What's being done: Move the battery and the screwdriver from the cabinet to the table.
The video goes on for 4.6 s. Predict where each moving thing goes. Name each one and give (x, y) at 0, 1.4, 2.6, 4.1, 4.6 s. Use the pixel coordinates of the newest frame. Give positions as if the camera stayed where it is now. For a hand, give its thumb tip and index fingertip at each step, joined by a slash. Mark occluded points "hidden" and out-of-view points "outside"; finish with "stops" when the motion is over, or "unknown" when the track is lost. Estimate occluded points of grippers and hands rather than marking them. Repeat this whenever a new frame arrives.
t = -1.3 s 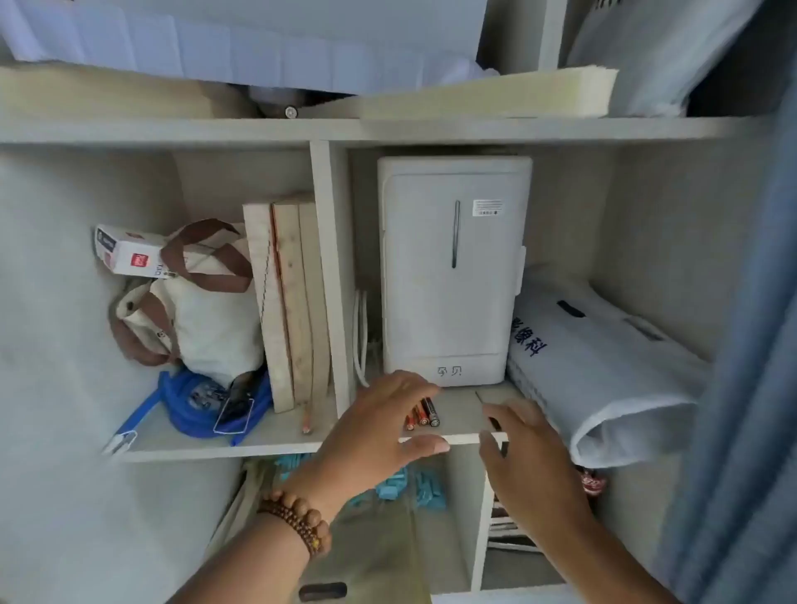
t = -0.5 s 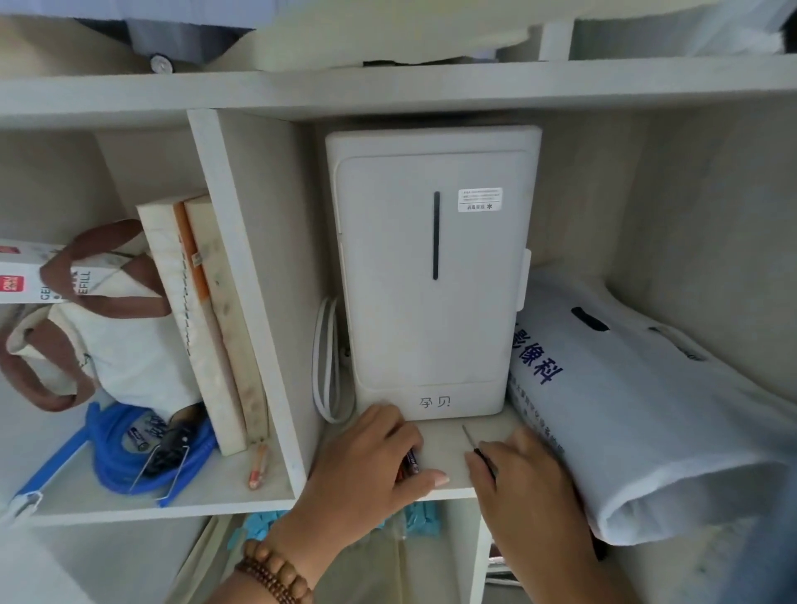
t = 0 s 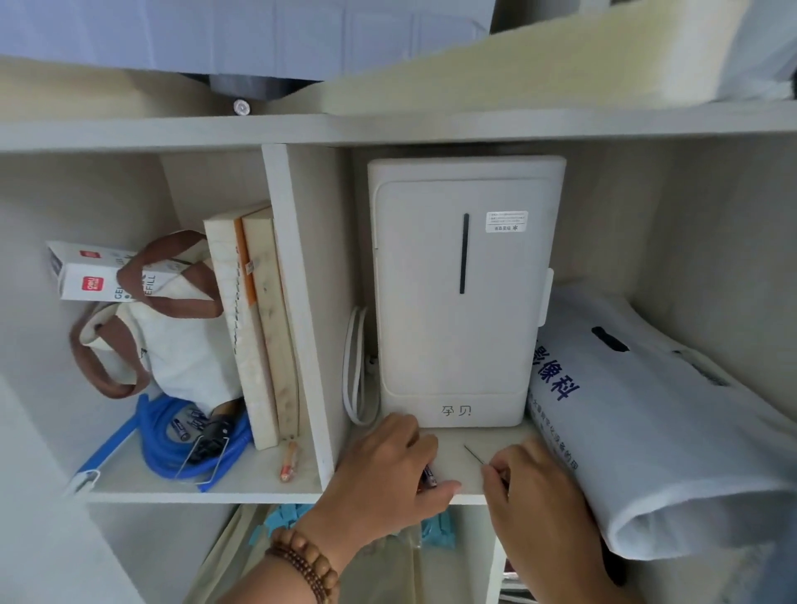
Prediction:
bunch of three orange and blue batteries: (427, 478) outside hidden hidden hidden
small black screwdriver: (486, 465) outside hidden hidden hidden
left hand: (454, 482)/(419, 466) outside unknown
right hand: (485, 473)/(496, 487) outside unknown

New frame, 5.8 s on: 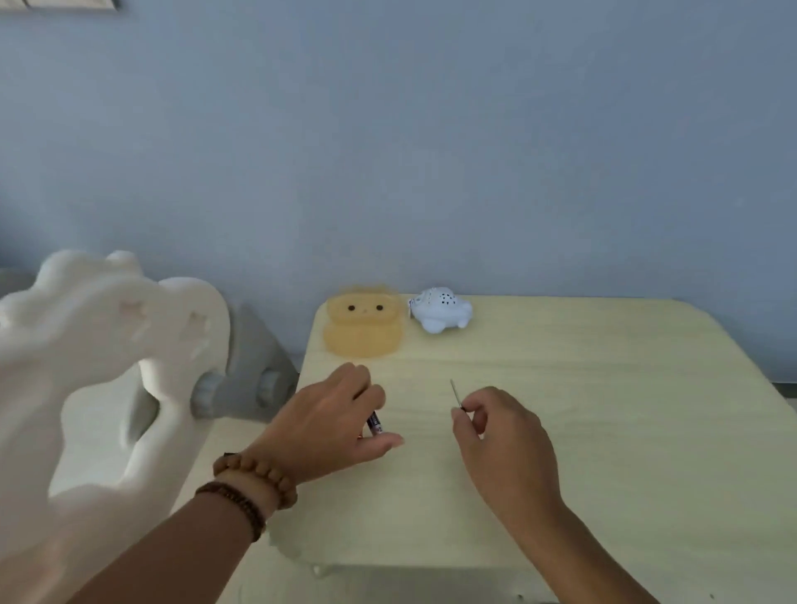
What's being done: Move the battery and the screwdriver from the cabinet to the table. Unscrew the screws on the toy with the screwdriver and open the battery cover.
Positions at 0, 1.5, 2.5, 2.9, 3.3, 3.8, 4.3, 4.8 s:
bunch of three orange and blue batteries: (372, 423) (376, 409) (362, 433) (361, 429) (357, 435) hidden hidden hidden
small black screwdriver: (458, 399) (445, 379) (460, 411) (455, 421) (455, 421) (455, 421) (456, 428) (458, 434)
pale blue animal toy: (440, 310) (440, 310) (440, 310) (440, 310) (436, 310) (446, 351) (448, 430) (430, 426)
pale blue battery cover: hidden hidden hidden hidden hidden (438, 350) (441, 427) (424, 422)
left hand: (399, 432)/(367, 411) (403, 427)/(391, 400) (393, 452)/(373, 425) (390, 443)/(377, 408) (364, 416)/(359, 392) (422, 429)/(409, 349) (456, 486)/(457, 393) (447, 479)/(436, 389)
right hand: (457, 407)/(461, 412) (446, 388)/(451, 395) (449, 407)/(456, 412) (464, 376)/(470, 370) (449, 336)/(446, 280) (458, 351)/(455, 370) (464, 398)/(459, 448) (473, 426)/(460, 433)

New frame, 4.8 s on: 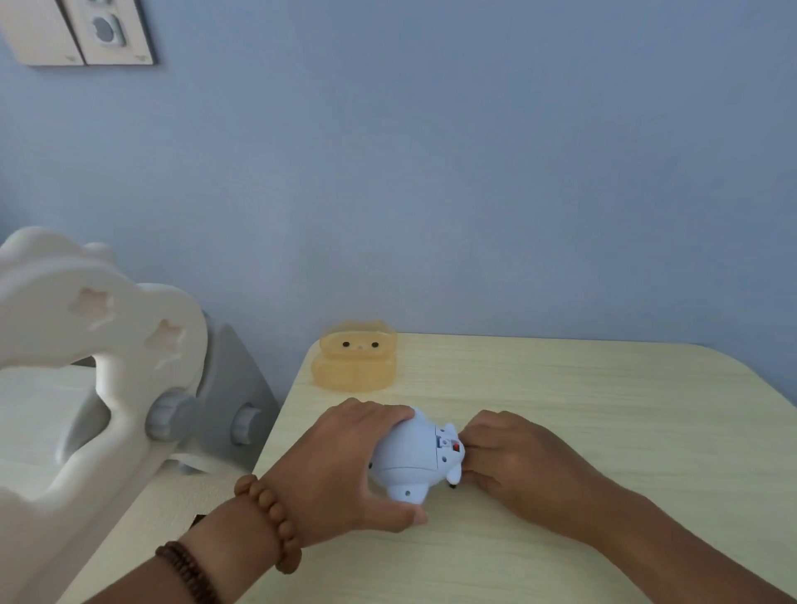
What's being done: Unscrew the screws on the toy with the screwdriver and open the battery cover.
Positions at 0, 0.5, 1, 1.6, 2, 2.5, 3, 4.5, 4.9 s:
small black screwdriver: (453, 482) (492, 488) (501, 444) (472, 415) (467, 417) (465, 435) hidden (467, 450) (468, 455)
pale blue animal toy: (415, 457) (420, 465) (421, 464) (424, 466) (427, 466) (425, 468) (424, 469) (433, 472) (436, 472)
pale blue battery cover: (406, 448) (411, 456) (412, 456) (414, 456) (419, 457) (417, 460) (417, 460) (427, 462) (429, 465)
left hand: (429, 520)/(422, 412) (432, 528)/(424, 420) (434, 529)/(425, 412) (434, 526)/(423, 409) (437, 525)/(426, 410) (438, 525)/(426, 413) (439, 533)/(430, 415) (449, 536)/(438, 420) (448, 536)/(437, 417)
right hand: (469, 468)/(454, 476) (506, 477)/(493, 487) (522, 447)/(494, 429) (469, 406)/(474, 409) (457, 414)/(450, 377) (461, 395)/(436, 387) (452, 427)/(481, 423) (457, 424)/(497, 428) (458, 429)/(490, 428)

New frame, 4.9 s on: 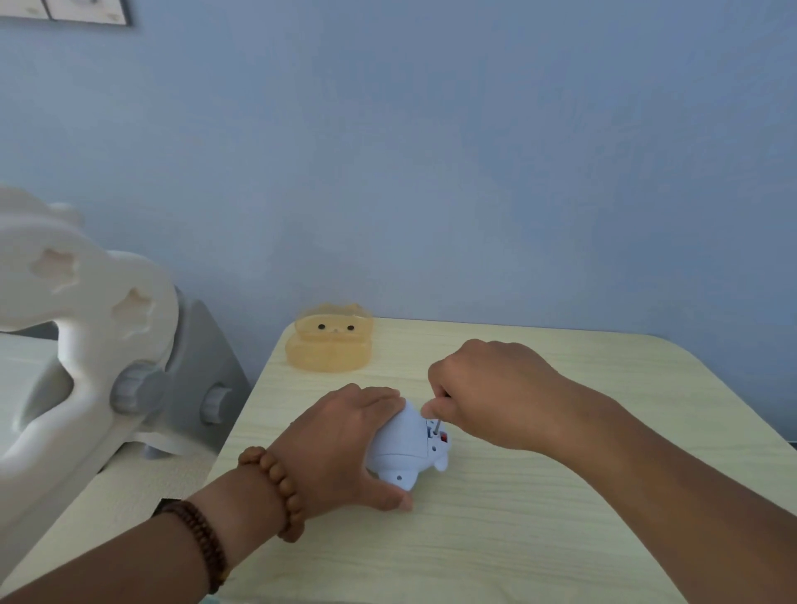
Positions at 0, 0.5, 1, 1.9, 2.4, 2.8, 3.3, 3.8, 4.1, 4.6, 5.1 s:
small black screwdriver: (437, 426) (436, 423) (443, 426) (483, 439) (476, 446) (470, 452) (461, 461) (461, 461) (461, 461) hidden hidden
pale blue animal toy: (406, 445) (404, 445) (410, 446) (405, 447) (405, 449) (407, 455) (421, 458) (427, 452) (421, 454) (409, 467) (395, 456)
pale blue battery cover: (400, 437) (396, 437) (401, 438) (394, 440) (396, 443) (402, 449) (419, 436) (411, 435) (406, 435) (397, 435) (260, 418)
left hand: (415, 502)/(408, 392) (414, 500)/(407, 401) (418, 500)/(411, 400) (411, 503)/(407, 405) (411, 506)/(402, 407) (410, 518)/(411, 403) (445, 446)/(409, 419) (447, 434)/(410, 415) (437, 430)/(408, 417) (427, 454)/(410, 407) (292, 389)/(240, 406)
right hand: (428, 402)/(458, 402) (424, 402)/(461, 404) (427, 410)/(468, 411) (483, 441)/(492, 454) (456, 439)/(470, 399) (419, 490)/(413, 429) (422, 493)/(410, 433) (418, 494)/(402, 433) (419, 491)/(400, 433) (411, 497)/(405, 431) (406, 503)/(408, 421)

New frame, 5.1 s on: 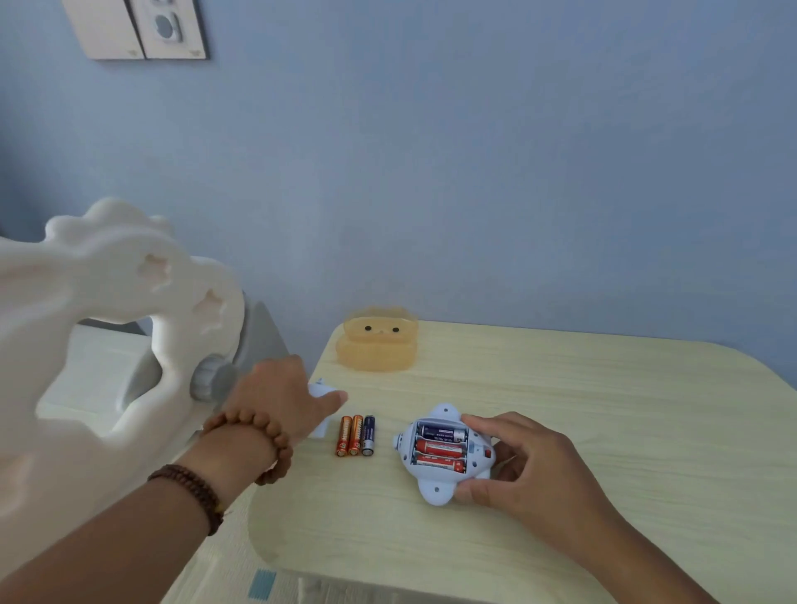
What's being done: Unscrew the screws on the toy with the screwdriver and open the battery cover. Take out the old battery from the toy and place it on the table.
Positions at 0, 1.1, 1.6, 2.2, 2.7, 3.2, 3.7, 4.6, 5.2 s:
pale blue animal toy: (443, 452) (443, 453) (453, 457) (457, 462) (454, 459) (439, 451) stops
pale blue battery cover: (319, 408) (313, 438) (301, 426) stops
dark blue battery: (442, 432) (442, 432) (445, 429) (446, 427) (448, 425) (412, 397) (343, 332) (354, 351) (354, 348)
left hand: (344, 385)/(299, 398) (334, 382)/(291, 396) (457, 425)/(444, 408) (463, 422)/(450, 416) (461, 422)/(458, 415) (425, 370)/(424, 359) (353, 352)/(354, 322) (360, 365)/(362, 346) (442, 510)/(453, 396)

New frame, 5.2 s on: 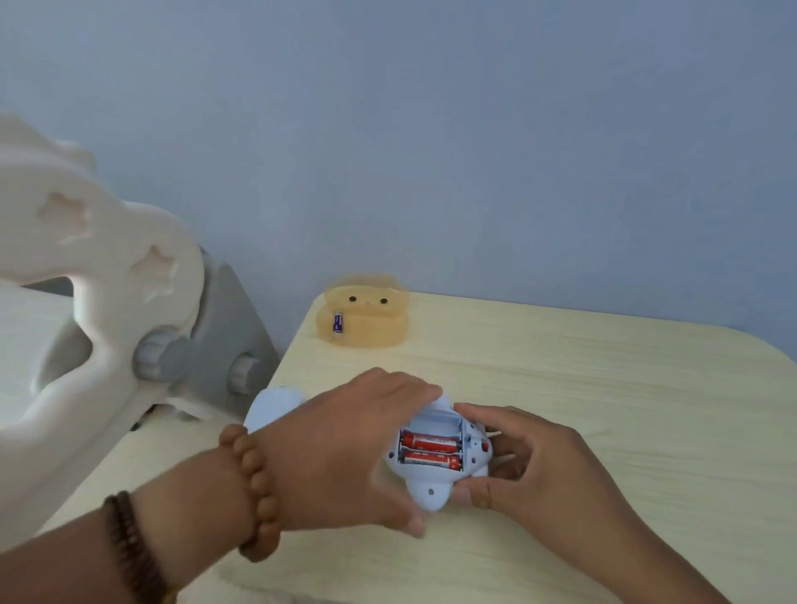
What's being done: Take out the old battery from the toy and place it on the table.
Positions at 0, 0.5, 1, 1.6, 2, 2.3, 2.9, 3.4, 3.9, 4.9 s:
pale blue animal toy: (436, 450) (434, 452) (413, 449) (419, 448) (418, 446) (421, 446) (431, 449) (433, 449) (426, 451) (416, 447)
red battery: (431, 443) (431, 443) hidden hidden hidden (434, 444) (458, 378) (471, 341) (350, 305) (349, 327)
left hand: (433, 523)/(450, 385) (426, 499)/(432, 401) (421, 504)/(427, 415) (426, 503)/(429, 413) (428, 501)/(430, 412) (420, 498)/(424, 409) (423, 496)/(427, 400) (427, 492)/(429, 399) (419, 490)/(425, 399) (406, 496)/(419, 398)
right hand: (453, 502)/(448, 415) (426, 464)/(442, 384) (389, 440)/(398, 401) (394, 441)/(404, 395) (400, 428)/(404, 392) (397, 449)/(412, 390) (465, 373)/(463, 363) (462, 364)/(464, 335) (328, 332)/(350, 298) (436, 498)/(436, 414)

